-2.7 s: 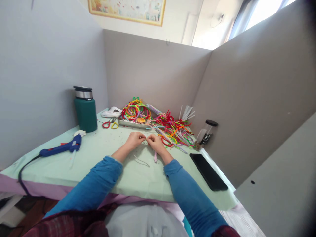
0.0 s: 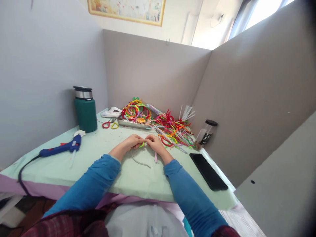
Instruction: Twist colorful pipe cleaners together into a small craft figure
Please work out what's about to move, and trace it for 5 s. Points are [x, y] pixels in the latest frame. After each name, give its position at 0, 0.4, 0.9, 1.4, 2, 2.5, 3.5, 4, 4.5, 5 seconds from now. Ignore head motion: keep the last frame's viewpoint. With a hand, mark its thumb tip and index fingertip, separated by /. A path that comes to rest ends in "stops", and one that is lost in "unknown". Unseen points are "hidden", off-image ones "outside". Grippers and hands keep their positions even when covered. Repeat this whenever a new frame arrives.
left hand: [148, 139]/[142, 144] [146, 143]/[145, 143] [145, 141]/[144, 144] [147, 140]/[143, 145] [147, 138]/[145, 142] [146, 138]/[142, 143] [144, 139]/[146, 138] [145, 139]/[145, 140] [145, 139]/[144, 141] [146, 140]/[144, 143]

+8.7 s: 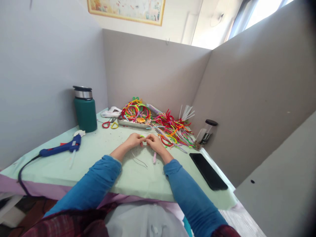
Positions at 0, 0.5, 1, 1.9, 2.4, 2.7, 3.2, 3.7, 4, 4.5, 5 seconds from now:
left hand: [148, 139]/[143, 146] [146, 138]/[144, 143] [145, 138]/[142, 142] [146, 139]/[145, 138] [145, 141]/[145, 141] [145, 140]/[145, 141] [145, 139]/[145, 140] [145, 140]/[144, 141] [146, 141]/[144, 142] [146, 141]/[143, 143] [147, 141]/[143, 144]

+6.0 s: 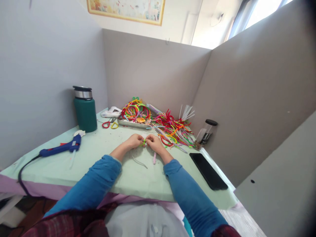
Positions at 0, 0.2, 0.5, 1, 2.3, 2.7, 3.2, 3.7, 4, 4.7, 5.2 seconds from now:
left hand: [146, 144]/[144, 144] [146, 144]/[144, 144] [146, 144]/[144, 144] [146, 143]/[144, 145] [145, 143]/[144, 145] [145, 142]/[144, 146] [146, 141]/[144, 146] [149, 140]/[144, 146] [149, 140]/[144, 146] stops

